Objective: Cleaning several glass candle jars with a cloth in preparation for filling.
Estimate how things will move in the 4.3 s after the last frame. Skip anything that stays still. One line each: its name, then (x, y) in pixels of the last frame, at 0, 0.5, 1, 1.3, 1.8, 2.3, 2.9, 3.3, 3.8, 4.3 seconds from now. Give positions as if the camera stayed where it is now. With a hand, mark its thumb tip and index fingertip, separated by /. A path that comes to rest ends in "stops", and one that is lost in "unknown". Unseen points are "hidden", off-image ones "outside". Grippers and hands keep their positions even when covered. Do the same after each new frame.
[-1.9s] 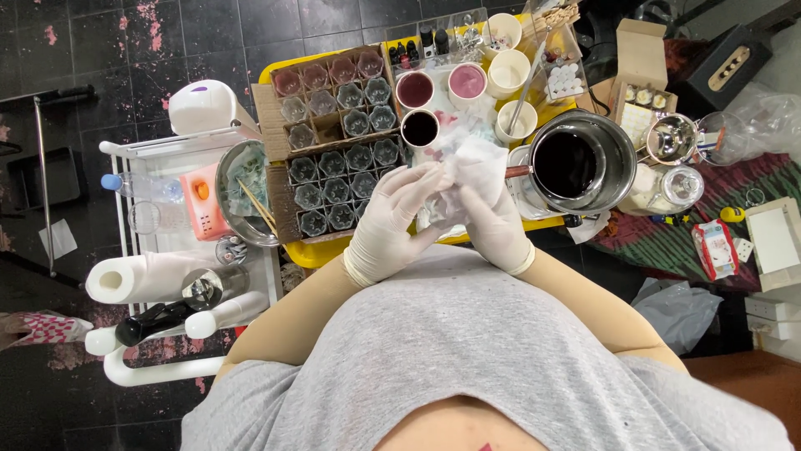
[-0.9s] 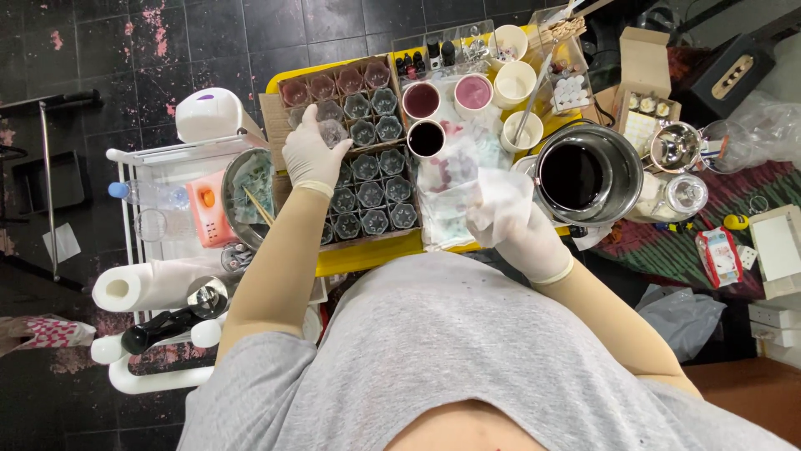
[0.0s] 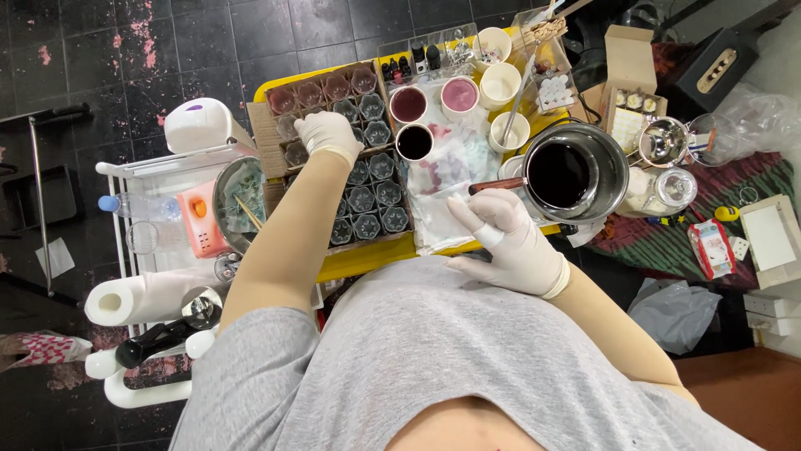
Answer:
white cleaning cloth: (473, 228) (446, 235) (421, 241) (428, 227) (453, 209) (461, 221) (458, 215) (464, 218) (451, 220) (451, 221)
hexagonal glass candle jar: (354, 135) (356, 133) (397, 167) (411, 209) (437, 218) (439, 223) (433, 215) (441, 224) (427, 216) (436, 224)
left hand: (362, 147)/(336, 133) (364, 149)/(335, 137) (393, 185)/(383, 165) (431, 240)/(430, 199) (451, 234)/(438, 181) (444, 253)/(447, 198) (451, 239)/(440, 175) (453, 244)/(451, 194) (435, 245)/(426, 176) (439, 242)/(435, 186)
right hand: (452, 265)/(449, 205) (468, 256)/(446, 221) (453, 248)/(434, 246) (446, 222)/(448, 214) (470, 217)/(444, 172) (461, 189)/(427, 205) (464, 195)/(444, 179) (475, 184)/(448, 174) (449, 223)/(443, 193) (460, 198)/(452, 197)

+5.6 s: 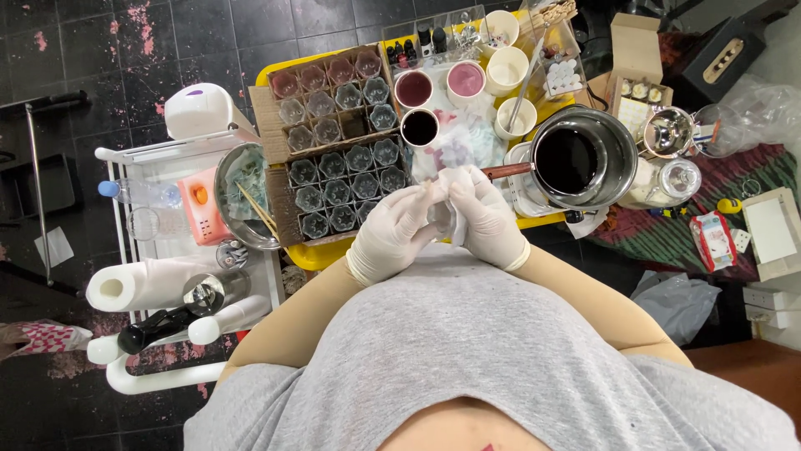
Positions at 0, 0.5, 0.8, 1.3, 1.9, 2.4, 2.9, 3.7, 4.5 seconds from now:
white cleaning cloth: (456, 200) (469, 206) (455, 205) (461, 212) (499, 201) (522, 212) (512, 215) (507, 214) (459, 191)
hexagonal glass candle jar: (439, 213) (439, 216) (439, 220) (435, 211) (360, 131) (357, 123) hidden hidden (354, 131)
hexagonal glass candle jar: (382, 118) (382, 118) (382, 118) (382, 118) (382, 118) (382, 118) (388, 108) (391, 101) (439, 200)
left hand: (440, 232)/(435, 185) (428, 221)/(415, 201) (429, 225)/(430, 199) (444, 225)/(419, 181) (371, 145)/(307, 83) (369, 134)/(333, 78) (394, 125)/(370, 111) (391, 124)/(361, 112) (447, 216)/(447, 180)
right hand: (457, 189)/(448, 182) (462, 194)/(448, 176) (445, 207)/(437, 180) (453, 207)/(434, 176) (533, 156)/(496, 156) (566, 165)/(515, 157) (553, 164)/(495, 161) (548, 166)/(502, 163) (446, 206)/(441, 155)

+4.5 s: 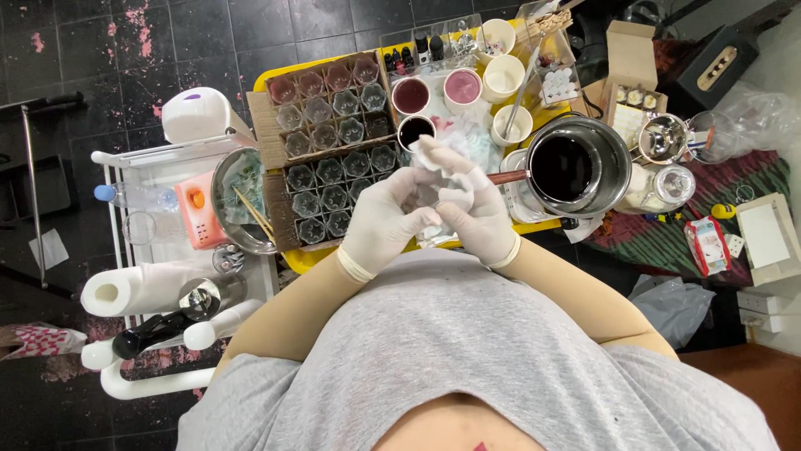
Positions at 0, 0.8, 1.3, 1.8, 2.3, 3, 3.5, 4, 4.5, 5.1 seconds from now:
white cleaning cloth: (451, 190) (464, 213) (464, 193) (453, 190) (450, 205) (487, 217) (520, 223) (505, 224) (502, 225) (437, 200)
hexagonal glass candle jar: (428, 197) (438, 197) (442, 205) (435, 209) (436, 216) (367, 131) (374, 122) stops
hexagonal glass candle jar: (383, 158) (383, 158) (383, 158) (383, 158) (383, 158) (383, 158) (383, 158) (380, 150) (377, 148) (412, 193)
left hand: (439, 215)/(439, 180) (442, 225)/(435, 176) (443, 225)/(446, 184) (446, 238)/(444, 185) (429, 227)/(442, 184) (383, 151)/(359, 122) (385, 137)/(357, 123) (389, 165)/(361, 151) (386, 166)/(355, 153) (398, 207)/(397, 183)
right hand: (437, 205)/(433, 155) (470, 199)/(432, 165) (476, 183)/(440, 172) (469, 217)/(433, 147) (456, 177)/(424, 193) (489, 210)/(458, 191) (545, 226)/(502, 183) (530, 215)/(485, 185) (527, 212)/(483, 186) (443, 232)/(435, 170)

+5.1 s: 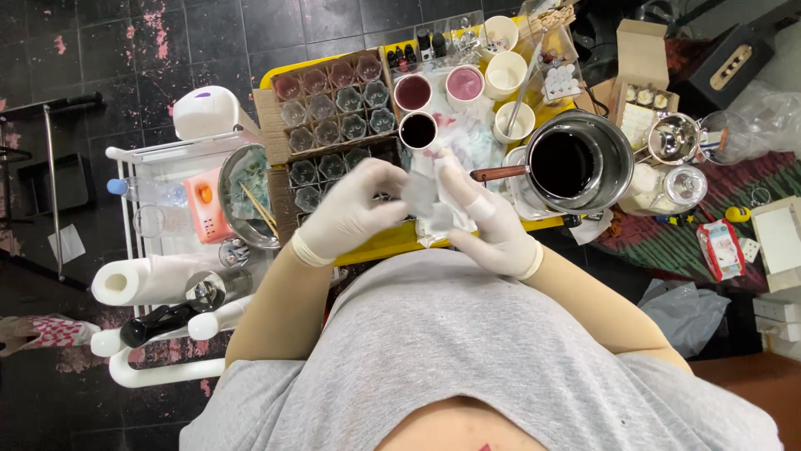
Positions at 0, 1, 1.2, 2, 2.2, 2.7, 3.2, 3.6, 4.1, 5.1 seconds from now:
white cleaning cloth: (444, 200) (461, 197) (454, 213) (457, 190) (466, 188) (467, 192) (446, 179) (451, 191) stops
hexagonal glass candle jar: (419, 192) (439, 212) (433, 196) (430, 188) (435, 187) (440, 191) (432, 190) stops
left hand: (406, 207)/(406, 183) (446, 236)/(442, 188) (426, 208)/(438, 177) (420, 190)/(438, 168) (423, 188)/(446, 162) (432, 203)/(454, 164) (407, 183)/(445, 164) (417, 187)/(434, 176) (425, 186)/(438, 170) (422, 183)/(453, 175)
right hand: (450, 233)/(443, 170) (480, 209)/(436, 165) (452, 223)/(428, 197) (462, 205)/(452, 158) (468, 209)/(454, 160) (444, 221)/(454, 209) (424, 227)/(438, 154) (429, 233)/(458, 158) (436, 222)/(452, 165) (438, 219)/(457, 165)

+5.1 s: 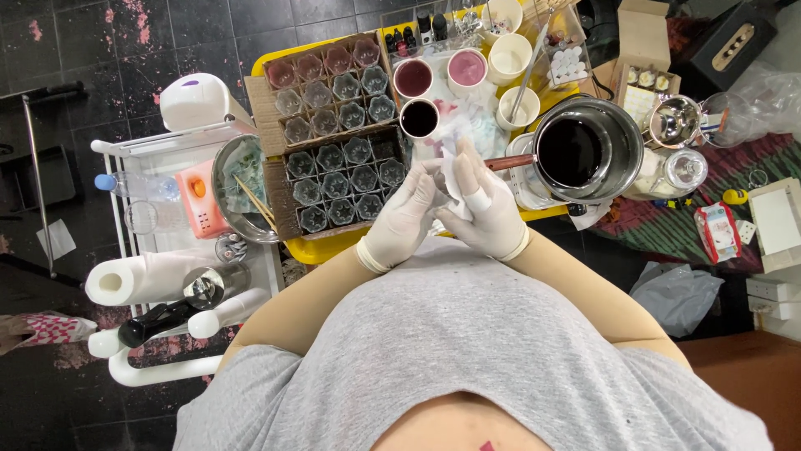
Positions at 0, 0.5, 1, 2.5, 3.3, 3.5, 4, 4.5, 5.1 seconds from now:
white cleaning cloth: (454, 185) (474, 182) (456, 179) (453, 202) (530, 218) (530, 218) (527, 218) (521, 220) (518, 222)
hexagonal glass candle jar: (434, 183) (434, 182) (435, 183) (440, 196) (385, 146) (387, 142) (384, 134) (387, 139) (392, 142)
left hand: (423, 174)/(455, 164) (404, 165)/(445, 160) (423, 174)/(451, 166) (422, 185)/(462, 177) (401, 163)/(381, 132) (404, 163)/(381, 131) (403, 151)/(377, 122) (393, 151)/(377, 128) (393, 129)/(377, 130)
right hand: (440, 211)/(459, 154) (481, 202)/(489, 149) (447, 197)/(465, 145) (461, 192)/(475, 140) (557, 174)/(513, 161) (553, 175)/(509, 162) (549, 175)/(503, 163) (541, 183)/(497, 169) (533, 184)/(494, 172)

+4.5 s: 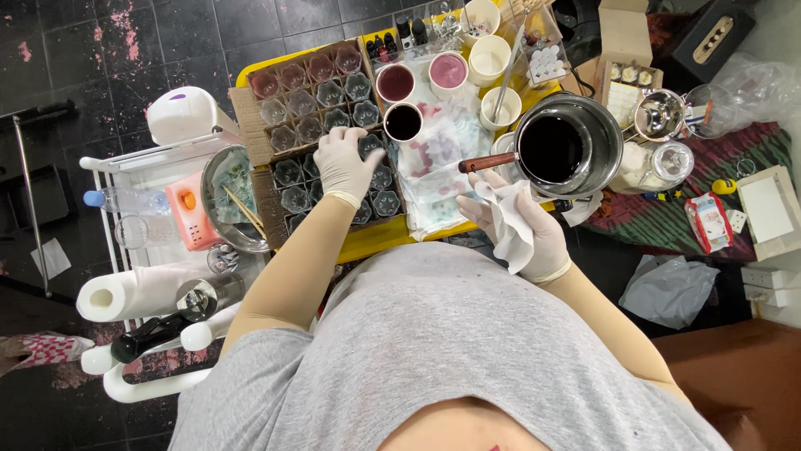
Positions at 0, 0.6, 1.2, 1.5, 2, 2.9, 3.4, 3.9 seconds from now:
white cleaning cloth: (508, 223) (505, 225) (504, 225) (503, 227) (501, 230) (506, 231) (532, 247) (554, 256)
left hand: (381, 158)/(363, 135) (379, 136)/(364, 137) (384, 142)/(367, 140) (385, 148)/(368, 136) (388, 163)/(368, 131) (398, 177)/(376, 149) (475, 147)/(481, 136) (520, 133)/(504, 111)
right hand: (526, 185)/(483, 172) (518, 186)/(479, 175) (513, 186)/(474, 173) (511, 188)/(473, 176) (510, 192)/(470, 181) (516, 193)/(475, 182) (545, 216)/(509, 192) (574, 222)/(535, 201)

